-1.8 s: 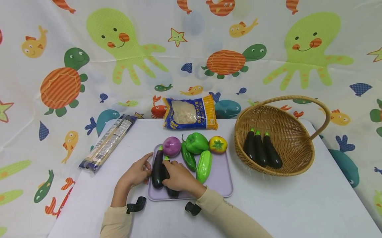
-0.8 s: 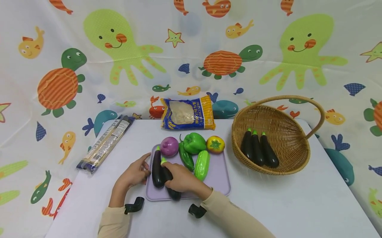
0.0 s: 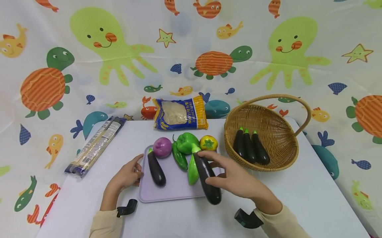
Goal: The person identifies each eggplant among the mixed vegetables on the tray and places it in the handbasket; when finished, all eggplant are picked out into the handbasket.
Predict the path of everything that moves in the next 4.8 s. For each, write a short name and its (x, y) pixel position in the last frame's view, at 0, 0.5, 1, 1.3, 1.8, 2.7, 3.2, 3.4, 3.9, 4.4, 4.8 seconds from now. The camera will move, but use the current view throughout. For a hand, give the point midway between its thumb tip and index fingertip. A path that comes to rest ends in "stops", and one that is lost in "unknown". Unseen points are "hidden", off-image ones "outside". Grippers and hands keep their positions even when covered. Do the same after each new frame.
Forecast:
dark purple eggplant: (207, 177) (254, 157) (278, 139) (279, 135) (276, 135) (274, 138) (272, 145) (271, 145) (270, 147) (268, 148) (267, 148)
right hand: (198, 167) (249, 147) (272, 130) (272, 126) (269, 126) (266, 131) (262, 137) (261, 138) (260, 139) stops

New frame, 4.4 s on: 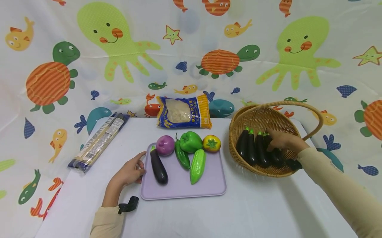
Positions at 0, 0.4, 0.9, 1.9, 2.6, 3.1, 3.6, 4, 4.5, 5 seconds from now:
right hand: (264, 140) (263, 140) (260, 141) (260, 138) (249, 129) (199, 143) (154, 167) (147, 170) stops

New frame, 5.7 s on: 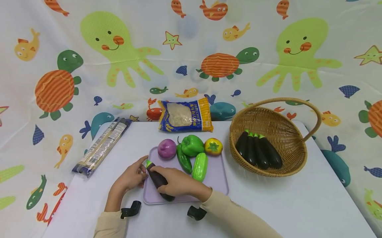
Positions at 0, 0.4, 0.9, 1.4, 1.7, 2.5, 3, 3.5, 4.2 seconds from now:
dark purple eggplant: (161, 182) (175, 179) (216, 163) (272, 147) (291, 140) (280, 140) (280, 145) (281, 147) (282, 148)
right hand: (151, 181) (166, 177) (208, 158) (267, 140) (282, 133) (270, 136) (270, 141) stops

